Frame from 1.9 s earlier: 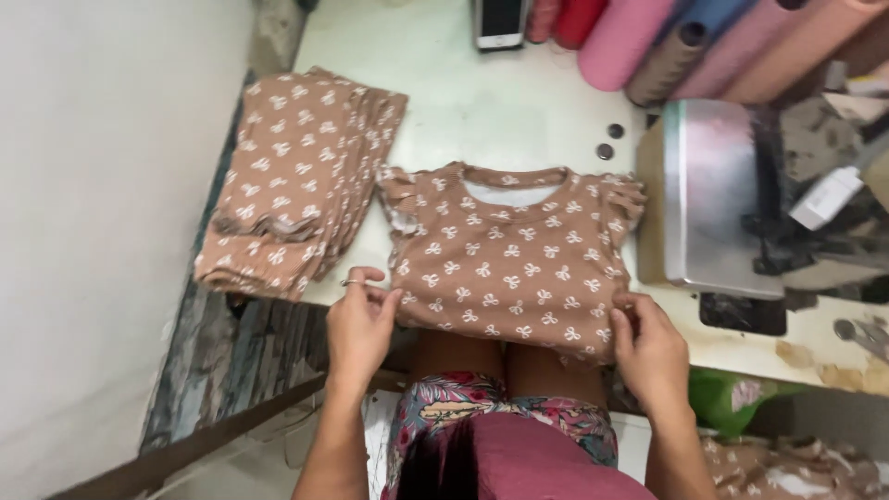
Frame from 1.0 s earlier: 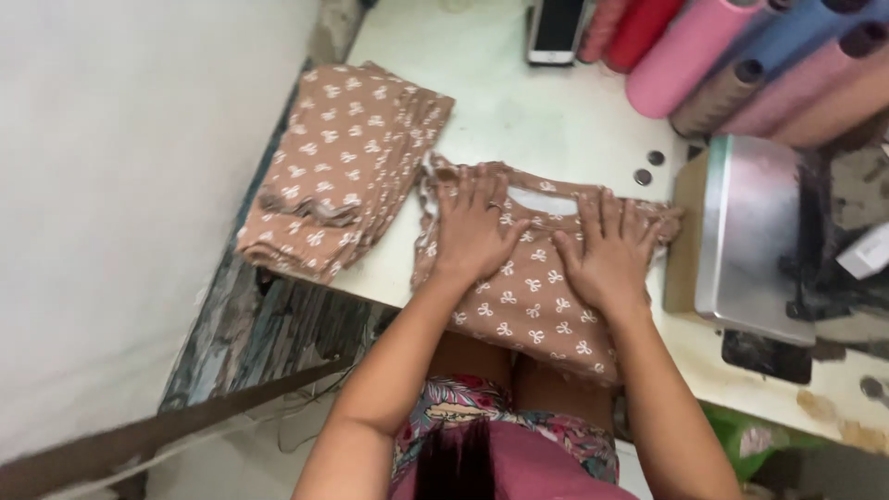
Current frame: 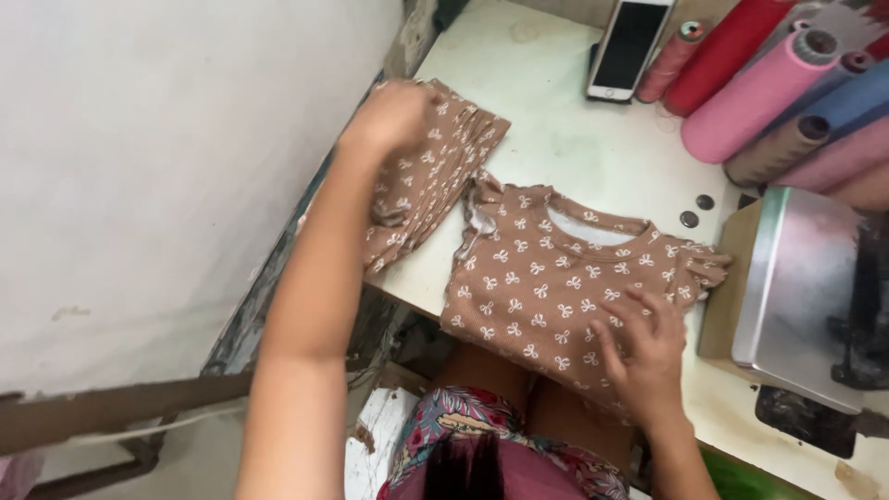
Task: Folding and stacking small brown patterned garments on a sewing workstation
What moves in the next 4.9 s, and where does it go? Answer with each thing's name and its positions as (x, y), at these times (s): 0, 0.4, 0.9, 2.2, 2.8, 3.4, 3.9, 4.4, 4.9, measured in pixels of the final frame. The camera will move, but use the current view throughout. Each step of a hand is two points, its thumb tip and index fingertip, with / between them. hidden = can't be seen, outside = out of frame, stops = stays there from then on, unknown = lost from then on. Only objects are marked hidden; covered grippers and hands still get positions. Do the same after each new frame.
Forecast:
brown bow-print pants: (410, 167) (422, 169) (434, 150) (746, 326) (696, 287) (595, 365) (593, 288) (581, 291) (591, 285)
left hand: (395, 130)/(434, 109) (430, 120)/(443, 109) (392, 49)/(395, 38) (719, 275)/(715, 233) (588, 198)/(626, 173) (509, 326)/(511, 312) (519, 256)/(505, 185) (502, 286)/(526, 226) (499, 283)/(524, 212)
right hand: (596, 328)/(607, 307) (604, 352)/(612, 330) (593, 367)/(562, 353) (652, 374)/(591, 331) (662, 388)/(619, 348) (675, 344)/(633, 331) (691, 292)/(655, 282) (685, 303)/(668, 273) (674, 322)/(720, 274)

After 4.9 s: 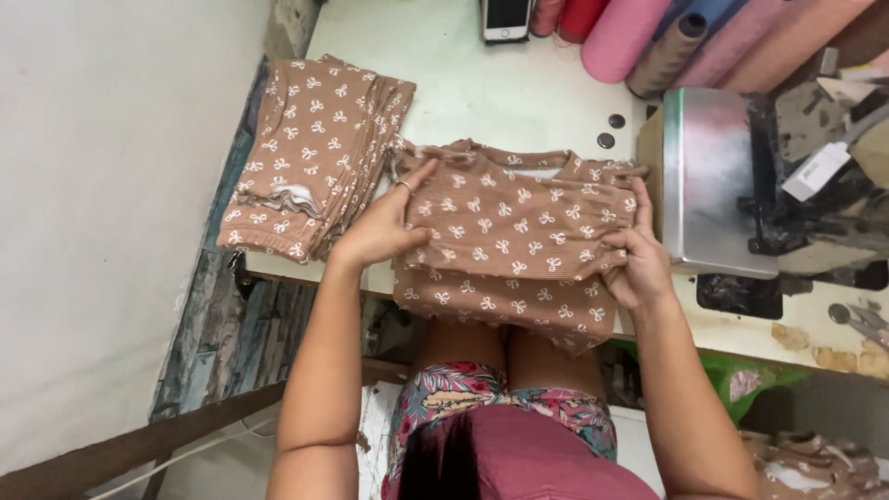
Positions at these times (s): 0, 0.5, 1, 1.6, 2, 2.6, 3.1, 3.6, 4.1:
brown bow-print ruffle-sleeve shirt: (503, 299) (503, 299) (503, 299) (515, 324) (530, 290) stops
pink thread snips: (872, 328) (872, 328) (872, 328) (872, 328) (872, 328) (855, 330) (743, 309) (610, 283) (608, 281)
left hand: (433, 244)/(439, 168) (481, 228)/(479, 180) (393, 286)/(380, 261) (421, 382)/(411, 337) (429, 317)/(426, 308) (604, 229)/(583, 232) (587, 211)/(590, 223) (603, 231)/(601, 224) (593, 227)/(583, 223)
right hand: (608, 240)/(638, 184) (557, 247)/(561, 206) (627, 321)/(629, 333) (597, 391)/(586, 364) (690, 359)/(686, 358) (852, 339)/(862, 324) (731, 323)/(724, 312) (600, 293)/(606, 257) (590, 289)/(603, 257)

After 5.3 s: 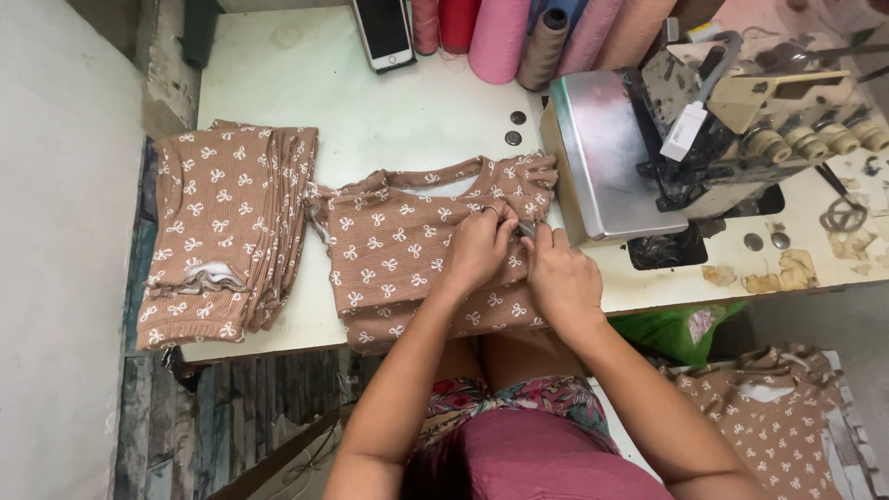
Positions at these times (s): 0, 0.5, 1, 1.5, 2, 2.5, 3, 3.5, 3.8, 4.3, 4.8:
brown bow-print ruffle-sleeve shirt: (406, 319) (406, 319) (406, 319) (454, 317) (456, 297) (445, 231) (447, 224) stops
pink thread snips: (526, 232) (665, 261) (822, 260) (799, 258) stops
brown bow-print ruffle-sleeve shirt: (764, 428) (764, 428) (764, 428) (764, 428) (764, 428) (764, 428) (764, 428) (847, 482) (842, 477) (832, 466) (805, 432)
left hand: (516, 222)/(513, 223) (427, 271)/(437, 268) (367, 381)/(343, 359) (385, 402)/(380, 390) (303, 311)/(301, 279) (348, 193)/(331, 176) (456, 249)/(419, 241) (482, 251)/(439, 207) (482, 250)/(442, 209) (462, 253)/(442, 217) (629, 367)/(638, 378)
right hand: (524, 242)/(543, 236) (652, 275)/(662, 266) (772, 272)/(766, 251) (555, 354)/(548, 339) (604, 267)/(599, 236) (529, 200)/(540, 161) (548, 299)/(556, 280) (691, 424)/(722, 415) (681, 387)/(704, 377) (802, 424)/(804, 414) (667, 449)/(647, 425)

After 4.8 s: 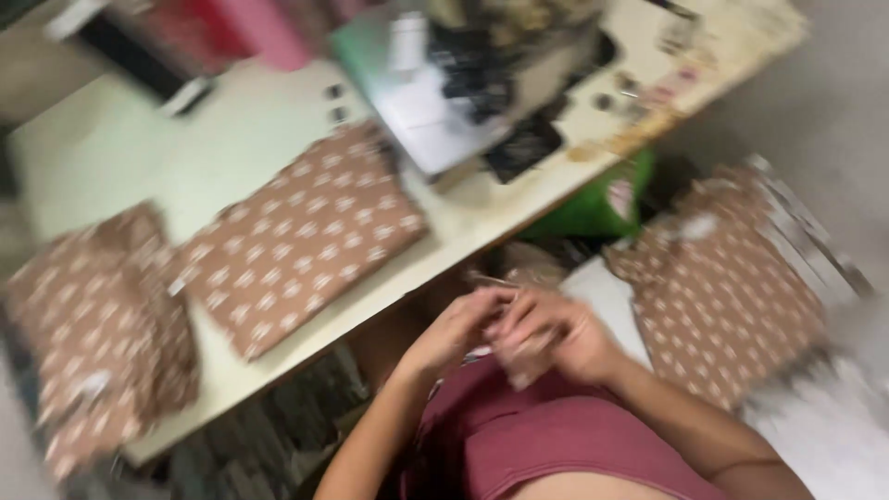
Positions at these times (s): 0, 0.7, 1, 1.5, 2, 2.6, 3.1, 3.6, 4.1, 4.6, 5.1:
brown bow-print ruffle-sleeve shirt: (528, 326) (262, 457) outside (170, 415) (246, 293) (268, 268) (264, 276) (279, 277) (261, 286) stops
brown bow-print pants: (90, 333) (90, 333) (90, 333) (90, 333) (90, 333) (90, 333) (90, 333) (90, 333) (90, 333) (90, 333) (124, 310)
left hand: (492, 295)/(520, 295) (347, 356)/(363, 343) (152, 380)/(157, 363) (159, 372)/(186, 387) (178, 243)/(182, 252) (197, 240)/(200, 236) (209, 231)/(202, 225) (252, 213)/(251, 217) (88, 326)/(129, 326) (199, 454)/(193, 457) (42, 292)/(43, 259)
right hand: (526, 361)/(511, 344) (404, 362)/(371, 346) (404, 280)/(403, 270) (423, 244)/(415, 239) (325, 141)/(324, 130) (312, 126)/(309, 123) (295, 170)/(288, 161) (282, 231)/(282, 188) (287, 233)/(284, 187) (415, 246)/(413, 231) (444, 233)/(441, 220)

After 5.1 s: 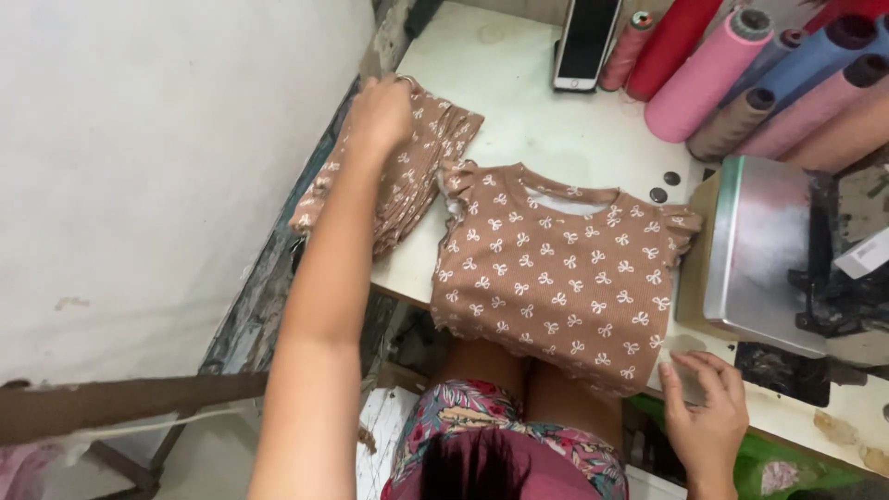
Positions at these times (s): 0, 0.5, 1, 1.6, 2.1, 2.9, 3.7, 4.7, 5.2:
brown bow-print ruffle-sleeve shirt: (556, 275) (556, 275) (556, 275) (556, 275) (556, 275) (556, 275) (556, 275) (562, 236) (561, 246)
brown bow-print pants: (396, 167) (394, 162) (488, 280) (506, 267) (576, 230) (556, 256) (546, 263) hidden hidden
left hand: (396, 119)/(415, 102) (423, 85)/(422, 85) (486, 257)/(491, 255) (472, 329)/(465, 233) (450, 239)/(456, 215) (486, 221)/(487, 174) (422, 331)/(399, 310) (440, 177)/(459, 157) (556, 277)/(562, 227)
right hand: (669, 365)/(677, 354) (648, 346)/(650, 331) (514, 247)/(469, 246) (533, 265)/(524, 178) (687, 228)/(676, 191) (635, 294)/(647, 252) (622, 402)/(630, 407) (716, 234)/(712, 198) (578, 250)/(620, 207)

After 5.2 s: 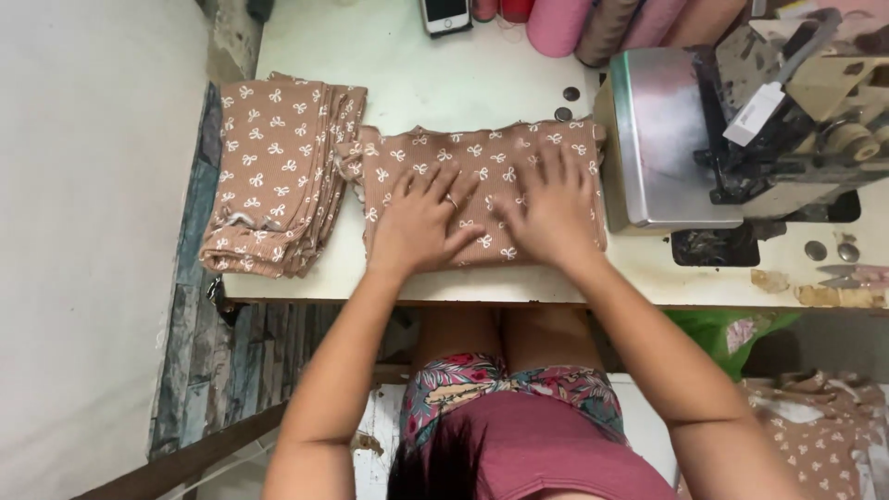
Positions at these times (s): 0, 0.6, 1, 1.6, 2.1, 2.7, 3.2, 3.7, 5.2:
pink thread snips: (856, 278) (856, 278) (856, 278) (856, 278) (856, 278) (856, 278) (856, 278) hidden (631, 387)
brown bow-print ruffle-sleeve shirt: (813, 442) (813, 442) (813, 442) outside outside outside outside (772, 371) (608, 318)
left hand: (485, 228)/(476, 176) (469, 209)/(454, 178) (589, 172)/(591, 147) (561, 286)/(558, 269) (543, 328)/(539, 312) (567, 324)/(564, 310) (691, 425)/(707, 379) (608, 376)/(603, 346) (589, 402)/(597, 349)
right hand: (498, 194)/(525, 138) (662, 352)/(668, 347) (719, 420)/(733, 426) (706, 407)/(738, 410) (823, 405)/(818, 414) (770, 399)/(755, 398) (746, 403)/(725, 413) (843, 263)/(844, 251) (595, 394)/(603, 394)

